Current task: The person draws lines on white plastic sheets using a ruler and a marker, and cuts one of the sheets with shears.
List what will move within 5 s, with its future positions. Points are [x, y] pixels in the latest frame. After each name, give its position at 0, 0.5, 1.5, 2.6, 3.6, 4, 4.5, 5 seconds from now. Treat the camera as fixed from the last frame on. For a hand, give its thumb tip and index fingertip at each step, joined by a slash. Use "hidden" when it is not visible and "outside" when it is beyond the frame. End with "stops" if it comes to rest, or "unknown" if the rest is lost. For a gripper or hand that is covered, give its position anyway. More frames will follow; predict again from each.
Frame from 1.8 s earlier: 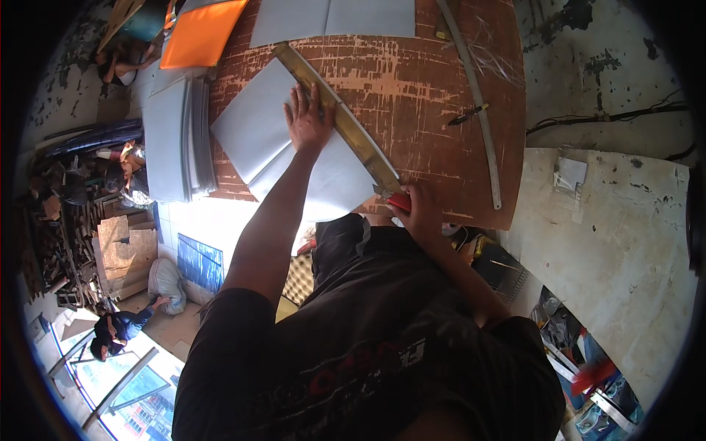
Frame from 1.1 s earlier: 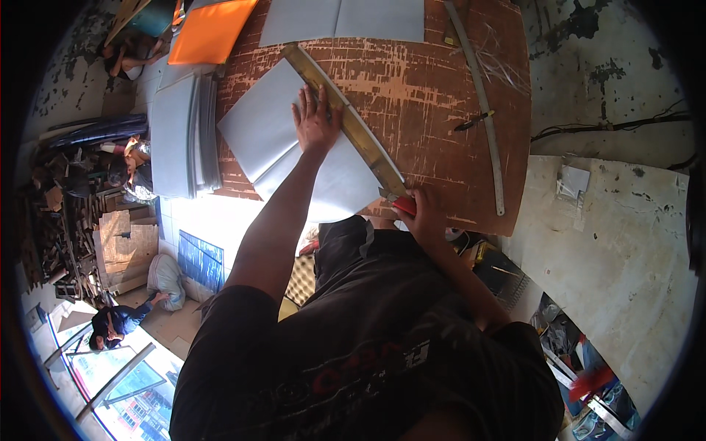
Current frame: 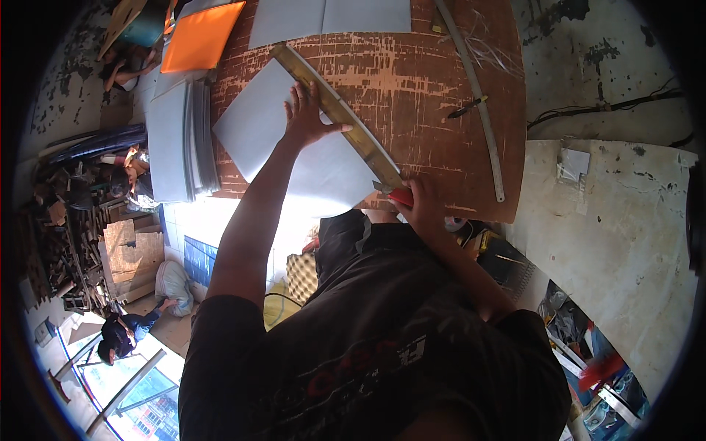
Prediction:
red utility knife: [399, 196] [399, 195] [438, 166] [365, 114] [359, 114] [365, 111] [378, 111] [386, 112]
left hand: [347, 124]/[309, 79] [349, 136]/[315, 87] [365, 150]/[325, 96] unknown
right hand: [394, 199]/[407, 181] [393, 199]/[406, 181] [431, 165]/[432, 163] [362, 121]/[372, 117] [358, 120]/[365, 117] [360, 115]/[369, 114] [369, 113]/[376, 112] [378, 117]/[383, 118]

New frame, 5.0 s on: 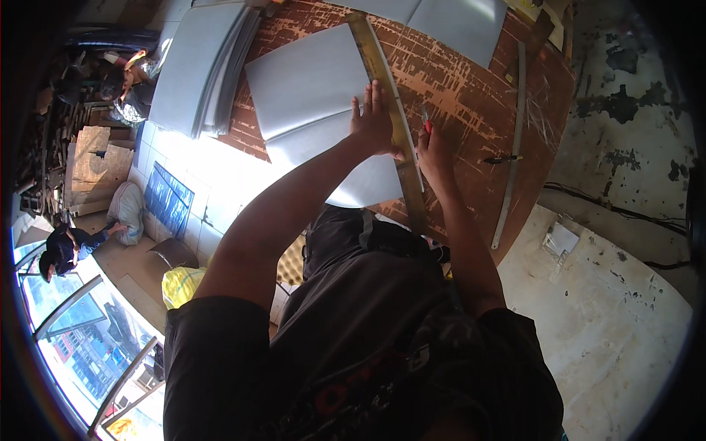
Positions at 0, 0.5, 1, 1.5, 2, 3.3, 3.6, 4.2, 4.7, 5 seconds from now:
red utility knife: [428, 127] [405, 118] [418, 117] [417, 117] [414, 120] [401, 114] [400, 114] [405, 125] [412, 152] [417, 169]
right hand: [420, 128]/[422, 131] [402, 118]/[409, 117] [407, 123]/[413, 121] [405, 127]/[410, 123] [408, 129]/[409, 121] [402, 119]/[406, 117] [401, 122]/[404, 116] [399, 136]/[406, 127] [408, 156]/[414, 154] [413, 172]/[419, 169]

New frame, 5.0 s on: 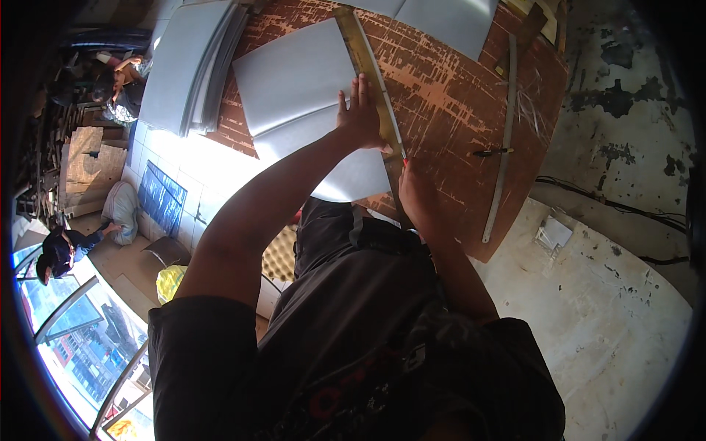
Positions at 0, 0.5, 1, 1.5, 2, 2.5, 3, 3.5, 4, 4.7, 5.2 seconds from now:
red utility knife: [406, 163] [412, 186] [416, 200] [427, 185] [389, 104] [389, 105] [393, 112] [404, 158] [413, 196] [453, 191] [469, 172]
right hand: [402, 166]/[408, 163] [410, 191]/[416, 189] [411, 208]/[419, 204] [423, 188]/[429, 189] [389, 110]/[393, 109] [389, 114]/[391, 107] [384, 125]/[393, 115] [400, 162]/[406, 160] [410, 200]/[417, 194] [446, 195]/[450, 196] [465, 172]/[466, 174]

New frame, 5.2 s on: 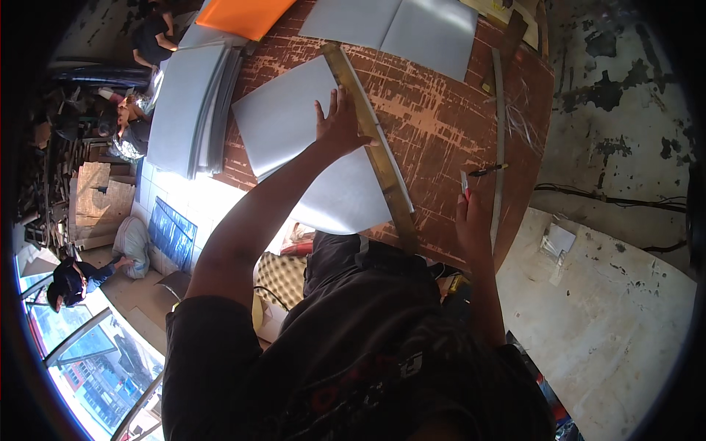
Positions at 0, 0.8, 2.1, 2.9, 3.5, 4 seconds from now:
red utility knife: [466, 193] [413, 225] [409, 229] [434, 155] [359, 58] [352, 59]
right hand: [462, 194]/[464, 195] [402, 225]/[415, 215] [397, 232]/[412, 218] [425, 156]/[430, 157] [354, 61]/[365, 63] [344, 65]/[355, 68]

